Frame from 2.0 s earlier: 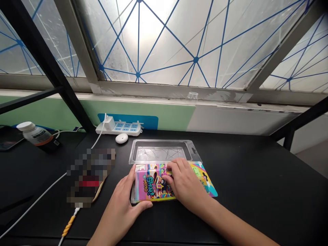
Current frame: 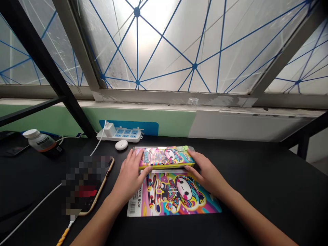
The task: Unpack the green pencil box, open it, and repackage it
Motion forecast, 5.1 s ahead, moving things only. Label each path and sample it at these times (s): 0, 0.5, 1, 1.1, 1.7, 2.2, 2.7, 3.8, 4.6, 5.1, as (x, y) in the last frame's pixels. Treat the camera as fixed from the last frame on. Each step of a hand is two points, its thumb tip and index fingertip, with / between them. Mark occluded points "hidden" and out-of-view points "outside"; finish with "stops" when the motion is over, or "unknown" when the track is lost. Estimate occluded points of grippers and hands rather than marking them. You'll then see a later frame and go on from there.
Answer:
green pencil box with cartoon lids: (166, 157) (163, 160) (157, 155) (157, 155) (156, 169) (156, 169) (157, 168) hidden (170, 163) (175, 171)
colorful printed backing card: (173, 193) (169, 194) (177, 199) (182, 207) (216, 185) (230, 181) (221, 179) (179, 178) (171, 170) (175, 185)
clear plastic blister tray: (167, 148) (167, 160) (158, 155) (158, 156) (156, 168) (157, 170) (157, 169) (149, 159) (171, 159) (175, 169)
left hand: (149, 164)/(143, 149) (163, 164)/(159, 150) (161, 158)/(156, 147) (161, 159)/(156, 147) (163, 163)/(158, 161) (164, 167)/(159, 161) (165, 166)/(160, 160) (147, 143)/(153, 147) (156, 161)/(159, 165) (166, 177)/(165, 160)
right hand: (188, 165)/(187, 150) (175, 195)/(170, 185) (169, 201)/(168, 183) (171, 191)/(173, 183) (203, 165)/(213, 175) (210, 161)/(213, 166) (208, 159)/(211, 165) (168, 167)/(169, 161) (200, 170)/(206, 175) (206, 191)/(187, 165)

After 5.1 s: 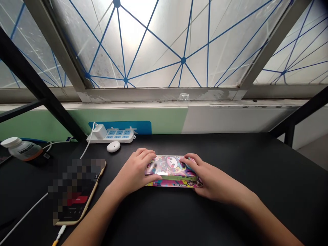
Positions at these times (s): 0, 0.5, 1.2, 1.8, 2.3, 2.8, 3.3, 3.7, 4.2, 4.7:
green pencil box with cartoon lids: (168, 169) (168, 166) hidden hidden (133, 164) (160, 170) (158, 162) (159, 162) (160, 163) (165, 161)
colorful printed backing card: (169, 184) (168, 151) (164, 173) (178, 172) (193, 170) (247, 194) outside (157, 205) (161, 205) (161, 205)
clear plastic blister tray: (169, 167) (169, 166) (147, 164) (130, 162) (128, 167) (161, 171) (161, 163) (162, 162) (159, 157) (163, 155)
left hand: (159, 177)/(157, 160) (162, 180)/(164, 157) (160, 191)/(162, 174) (167, 191)/(157, 155) (169, 179)/(161, 153) (163, 174)/(159, 156) (163, 165)/(156, 151) (163, 166)/(159, 151) (165, 183)/(159, 155) (171, 188)/(166, 153)
right hand: (199, 187)/(180, 162) (186, 170)/(186, 146) (181, 192)/(172, 170) (202, 189)/(190, 168) (174, 191)/(165, 167) (239, 199)/(220, 181) outside/(140, 241) (137, 218)/(127, 202) (171, 160)/(172, 153) (176, 166)/(179, 154)

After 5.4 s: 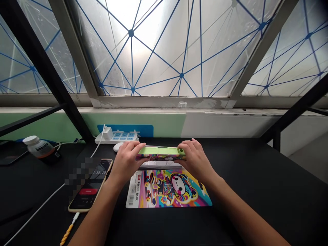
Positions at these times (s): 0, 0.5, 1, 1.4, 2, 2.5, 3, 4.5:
green pencil box with cartoon lids: (161, 152) (164, 190) (165, 193) (173, 206) (172, 202) (172, 196) (168, 193) (164, 192)
left hand: (146, 157)/(145, 146) (142, 199)/(138, 177) (140, 204)/(135, 176) (140, 213)/(134, 180) (141, 210)/(131, 180) (142, 210)/(141, 185) (138, 199)/(136, 180) (143, 203)/(131, 173)
right hand: (177, 158)/(176, 149) (192, 203)/(181, 193) (188, 204)/(186, 182) (205, 183)/(198, 186) (215, 205)/(199, 189) (206, 206)/(200, 185) (197, 195)/(199, 199) (158, 183)/(166, 179)

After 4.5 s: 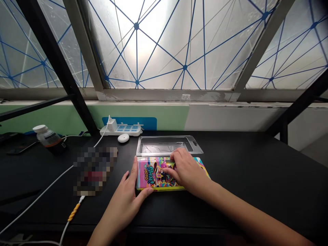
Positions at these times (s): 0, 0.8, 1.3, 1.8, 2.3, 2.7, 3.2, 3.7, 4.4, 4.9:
green pencil box with cartoon lids: (169, 175) (169, 181) (169, 171) (173, 144) (167, 146) (168, 144) (162, 144) (153, 149) (156, 154) (155, 153)
colorful printed backing card: (167, 159) (167, 159) (167, 159) (167, 159) (167, 159) (170, 176) (177, 181) (203, 160) (212, 160) (219, 158)
clear plastic blister tray: (169, 145) (169, 145) (169, 145) (169, 145) (169, 145) (169, 145) (162, 144) (155, 151) stops
left hand: (148, 184)/(136, 157) (139, 181)/(137, 163) (137, 178)/(132, 159) (157, 153)/(147, 131) (157, 150)/(150, 142) (172, 144)/(164, 133) (163, 144)/(161, 136) (167, 147)/(162, 147) stops
right hand: (163, 167)/(170, 164) (203, 197)/(196, 173) (198, 184)/(197, 165) (203, 157)/(199, 142) (183, 158)/(183, 144) (173, 185)/(168, 162) (179, 164)/(185, 164) (197, 150)/(201, 151) (200, 148)/(205, 153) (204, 146)/(208, 149)

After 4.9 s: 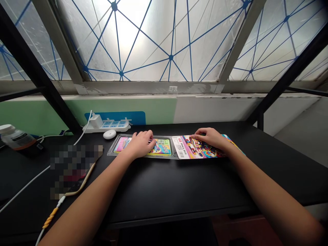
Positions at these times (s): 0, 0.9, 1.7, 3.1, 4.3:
green pencil box with cartoon lids: (143, 146) (158, 151) hidden (156, 147) hidden
colorful printed backing card: (205, 147) (196, 151) (162, 148) (155, 156) (158, 157)
clear plastic blister tray: (145, 147) (153, 147) hidden (157, 143) hidden
left hand: (155, 140)/(152, 141) (146, 122)/(148, 127) (151, 134)/(149, 138) (158, 145)/(151, 138) (149, 175)/(141, 150)
right hand: (191, 137)/(195, 139) (187, 140)/(190, 143) (149, 142)/(152, 141) (165, 159)/(165, 157) (171, 179)/(164, 157)

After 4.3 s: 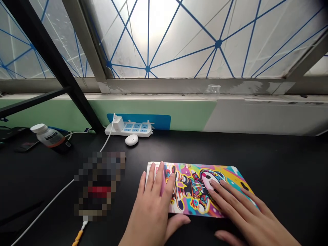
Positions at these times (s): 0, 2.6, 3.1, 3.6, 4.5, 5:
green pencil box with cartoon lids: hidden (175, 185) (181, 184) (185, 154) (182, 156) (183, 156)
colorful printed backing card: (197, 190) (241, 196) (237, 208) (231, 223) (192, 187) (192, 187)
clear plastic blister tray: hidden (174, 186) (184, 185) (191, 154) (184, 147) (185, 148)
left hand: (184, 213)/(174, 175) (166, 194)/(172, 179) (168, 189)/(171, 174) (178, 156)/(174, 161) (176, 153)/(176, 148) (176, 153)/(174, 146)
right hand: (215, 225)/(207, 193) (220, 211)/(208, 189) unknown

